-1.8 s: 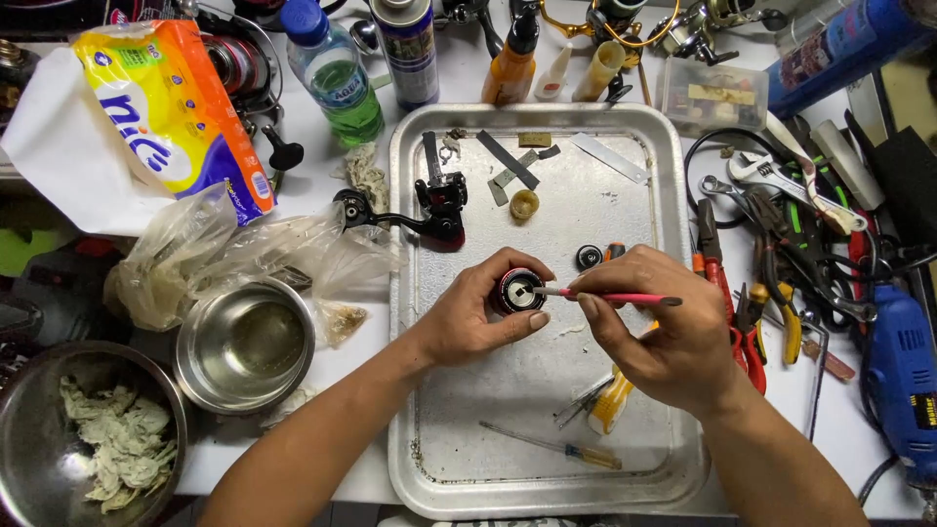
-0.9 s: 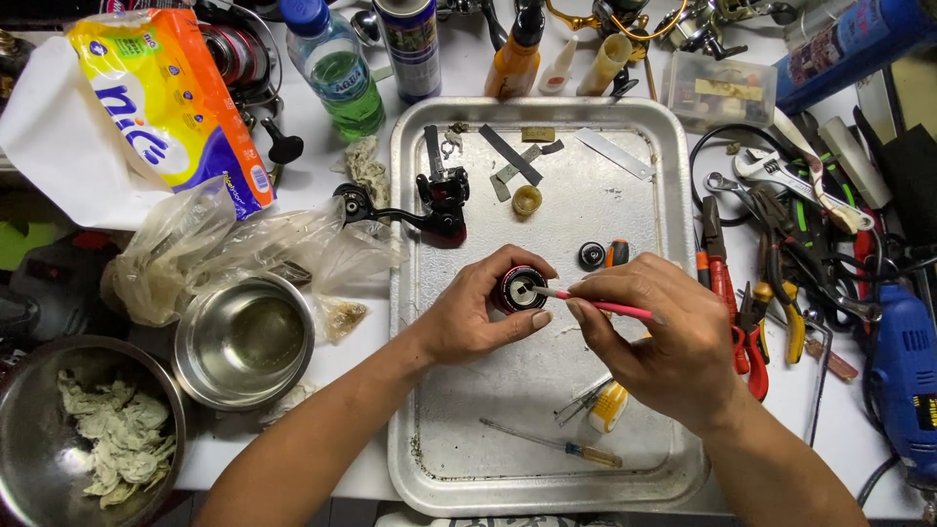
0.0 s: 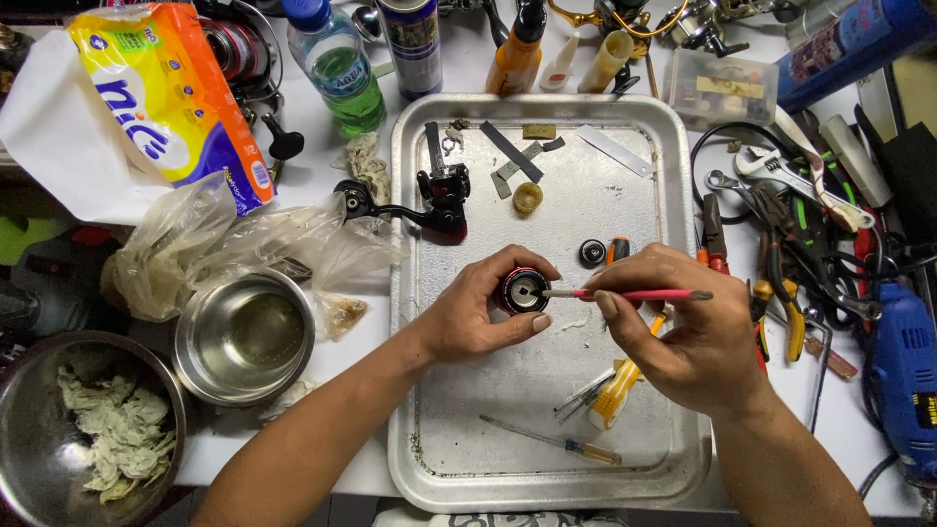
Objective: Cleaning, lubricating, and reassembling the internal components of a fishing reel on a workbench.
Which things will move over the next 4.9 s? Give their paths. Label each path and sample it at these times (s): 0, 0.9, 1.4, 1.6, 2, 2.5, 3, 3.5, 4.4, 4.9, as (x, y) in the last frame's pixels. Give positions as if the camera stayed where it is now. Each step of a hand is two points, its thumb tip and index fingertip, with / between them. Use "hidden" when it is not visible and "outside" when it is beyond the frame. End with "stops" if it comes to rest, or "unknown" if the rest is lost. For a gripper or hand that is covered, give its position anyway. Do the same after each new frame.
pink-handled small brush: (622, 294) (608, 316) (588, 333) (597, 337) (598, 324) (612, 297) (609, 308) (639, 220) (639, 221) (589, 295)
left hand: (549, 321)/(552, 279) (542, 321)/(551, 283) (543, 322)/(552, 283) (542, 323)/(552, 284) (543, 323)/(553, 284) (546, 333)/(560, 292) (546, 335)/(560, 297) (547, 332)/(558, 295) (543, 308)/(545, 263) (544, 312)/(547, 272)
right hand: (600, 297)/(593, 290) (589, 322)/(570, 315) (585, 337)/(562, 339) (587, 337)/(562, 343) (577, 328)/(561, 319) (594, 307)/(583, 286) (594, 316)/(577, 318) (618, 229)/(620, 215) (616, 230)/(613, 217) (562, 300)/(565, 286)

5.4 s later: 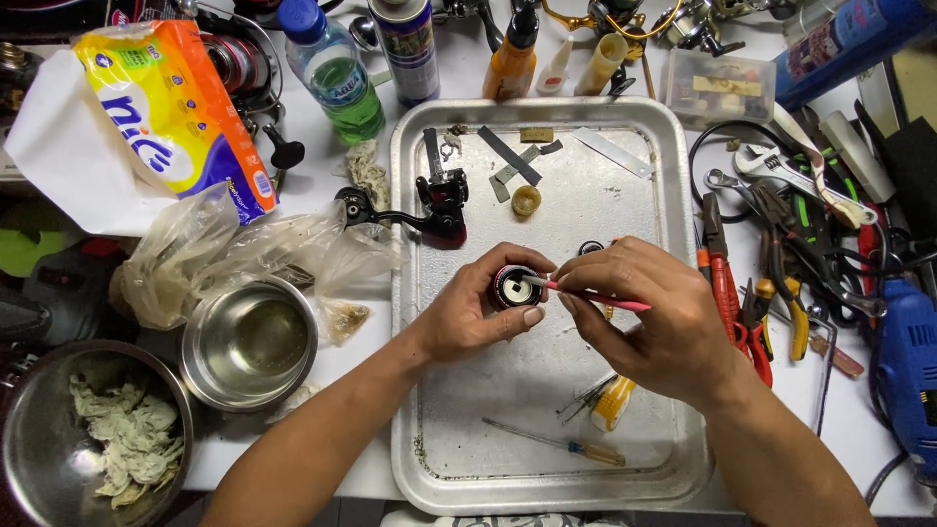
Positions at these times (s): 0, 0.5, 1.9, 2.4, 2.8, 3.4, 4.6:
pink-handled small brush: (583, 293) (589, 304) (580, 327) (579, 326) (579, 318) (580, 314) (587, 308)
right hand: (564, 295)/(563, 283) (563, 306)/(574, 295) (558, 324)/(557, 313) (557, 319)/(557, 308) (544, 329)/(573, 309) (554, 314)/(566, 303) (558, 307)/(581, 304)

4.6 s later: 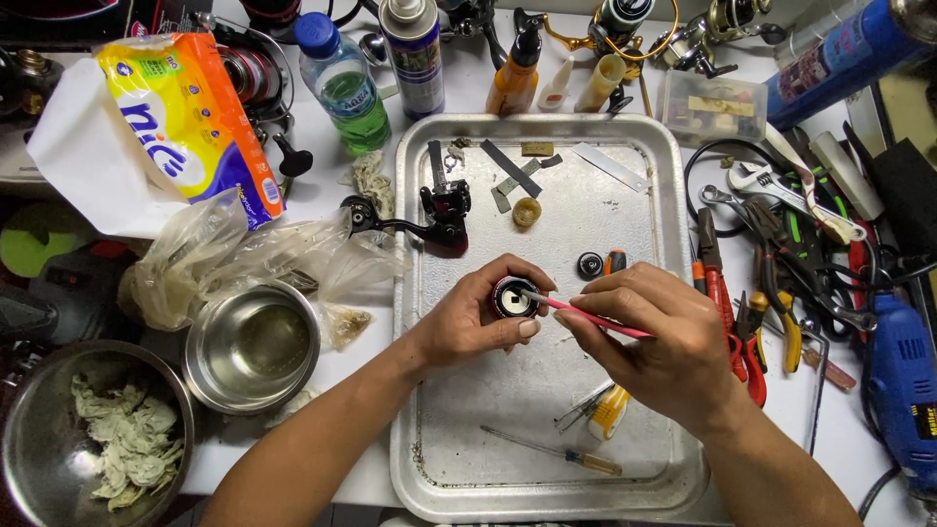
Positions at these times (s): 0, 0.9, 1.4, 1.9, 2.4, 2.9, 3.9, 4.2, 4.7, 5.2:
pink-handled small brush: (586, 315) (578, 323) (593, 330) (579, 329) (582, 329) (650, 286) (582, 198) (621, 211) (560, 204) (638, 266)
left hand: (535, 327)/(546, 291) (535, 330)/(549, 296) (535, 331)/(548, 297) (537, 332)/(551, 300) (537, 336)/(550, 307) (536, 333)/(525, 288) (545, 327)/(542, 277) (539, 323)/(547, 278) (543, 334)/(551, 287) (533, 326)/(538, 285)
right hand: (558, 314)/(580, 311) (550, 319)/(566, 314) (564, 330)/(583, 326) (550, 320)/(578, 330) (552, 323)/(571, 319) (625, 287)/(630, 283) (579, 199)/(574, 195) (611, 215)/(607, 207) (550, 211)/(544, 198) (620, 277)/(614, 265)

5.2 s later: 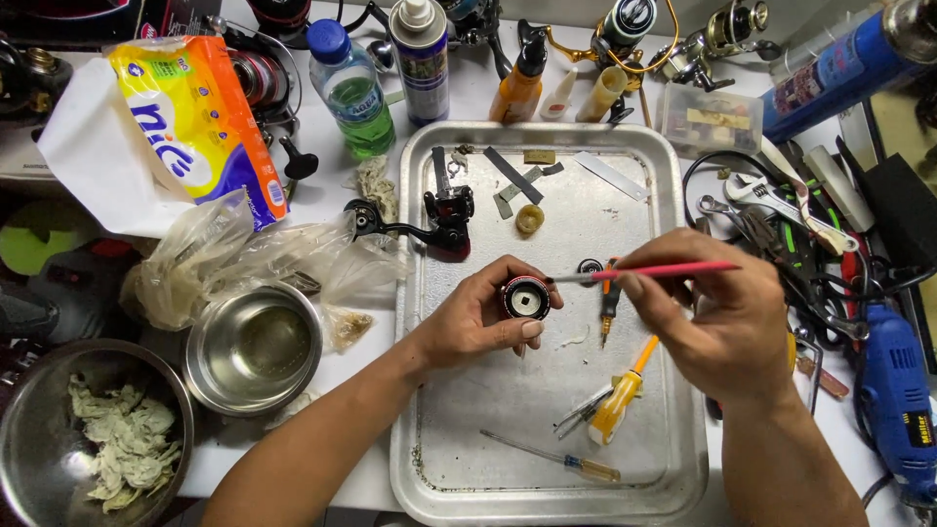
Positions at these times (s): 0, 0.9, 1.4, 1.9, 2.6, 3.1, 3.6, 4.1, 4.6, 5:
black and red reel spool: (524, 299) (532, 314) (531, 308) (520, 304) (515, 298) (516, 298) (499, 271) (494, 264) (500, 269) (503, 273)
pink-handled small brush: (643, 272) (623, 298) (612, 312) (573, 343) (586, 349) (579, 338) (663, 275) (594, 213) (581, 219) (578, 226)
left hand: (538, 331)/(542, 291) (549, 351)/(558, 303) (559, 343)/(549, 289) (551, 329)/(528, 284) (546, 323)/(520, 278) (547, 323)/(523, 279) (530, 291)/(508, 258) (522, 284)/(508, 253) (527, 295)/(514, 259) (531, 299)/(519, 259)
right hand: (626, 283)/(619, 272) (604, 304)/(598, 298) (585, 312)/(597, 302) (545, 326)/(567, 327) (555, 332)/(582, 342) (552, 321)/(587, 344) (664, 272)/(639, 268) (622, 227)/(596, 208) (595, 228)/(581, 209) (580, 233)/(577, 221)

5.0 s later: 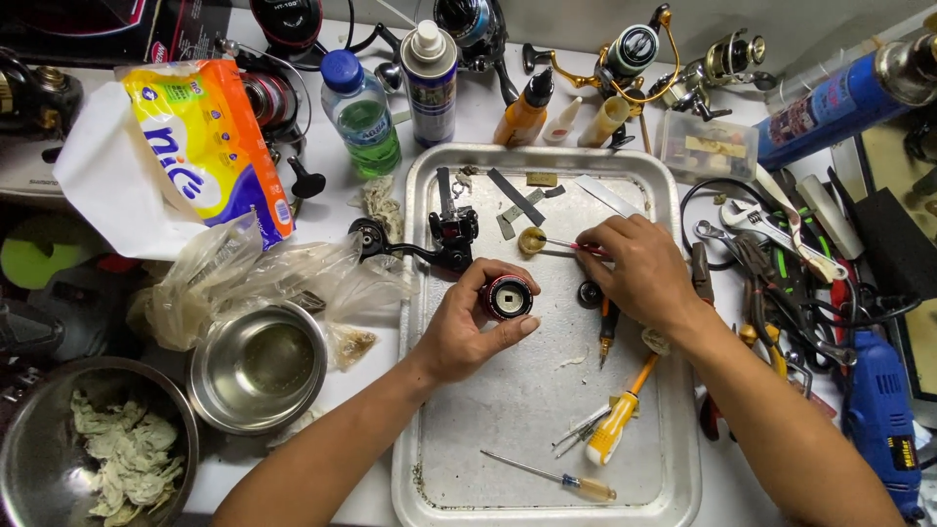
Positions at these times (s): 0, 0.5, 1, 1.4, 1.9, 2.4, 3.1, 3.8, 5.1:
black and red reel spool: (507, 299) (496, 293) (505, 303) (498, 294) (496, 298) (456, 285) (408, 248) (438, 258) (419, 271)
yellow-handled screwdriver: (622, 410) (622, 410) (622, 410) (622, 410) (622, 410) (622, 410) (622, 410) (616, 424) (631, 432)
left hand: (534, 325)/(523, 284) (518, 313)/(518, 268) (527, 324)/(530, 284) (519, 316)/(525, 279) (520, 322)/(520, 285) (483, 307)/(477, 269) (437, 261)/(424, 228) (466, 267)/(448, 233) (451, 283)/(434, 254)
right hand: (580, 255)/(578, 243) (577, 255)/(577, 240) (578, 260)/(579, 241) (659, 246)/(661, 253) (665, 335)/(671, 315) (605, 428)/(606, 404) (647, 227)/(646, 204) (635, 421)/(627, 404) (609, 407)/(640, 372)

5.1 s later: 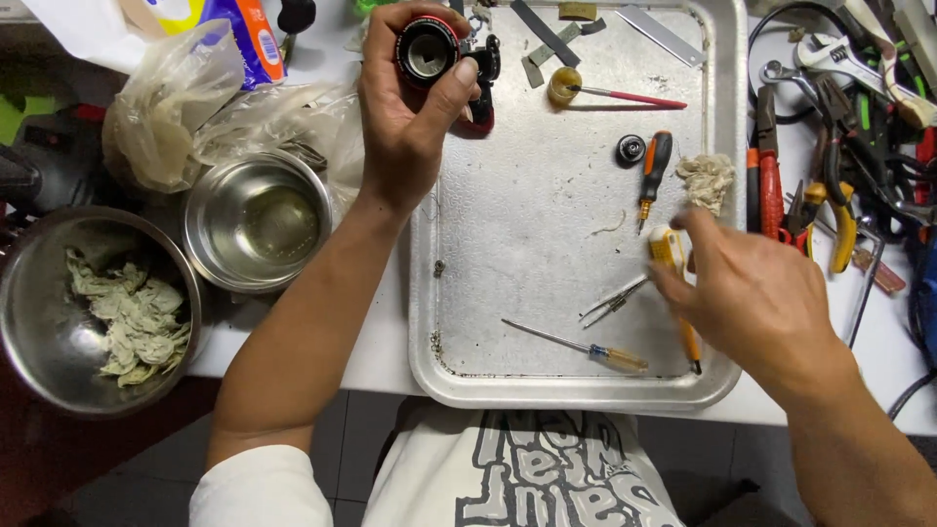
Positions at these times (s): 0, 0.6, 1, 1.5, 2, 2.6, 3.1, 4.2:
black and red reel spool: (427, 50) (423, 45) (521, 109) (523, 197) hidden hidden hidden (530, 179)
crumpled stained tissue wad: (706, 181) (706, 181) (706, 181) (706, 181) (706, 181) (708, 178) (627, 214) (640, 231)
thin wire retaining clip: hidden hidden hidden hidden (633, 224) (608, 184) (610, 203) (613, 221)
left hand: (469, 65)/(446, 28) (460, 63)/(440, 15) (558, 150)/(539, 78) (530, 228)/(531, 178) (625, 226)/(622, 222) (594, 194)/(588, 204) (605, 203)/(602, 214) (601, 226)/(604, 231)
right hand: (649, 265)/(687, 229) (456, 200)/(467, 199) (599, 169)/(604, 157) (679, 179)/(681, 170) (642, 218)/(644, 210) (720, 190)/(730, 176) (624, 228)/(618, 195) (631, 226)/(629, 215)

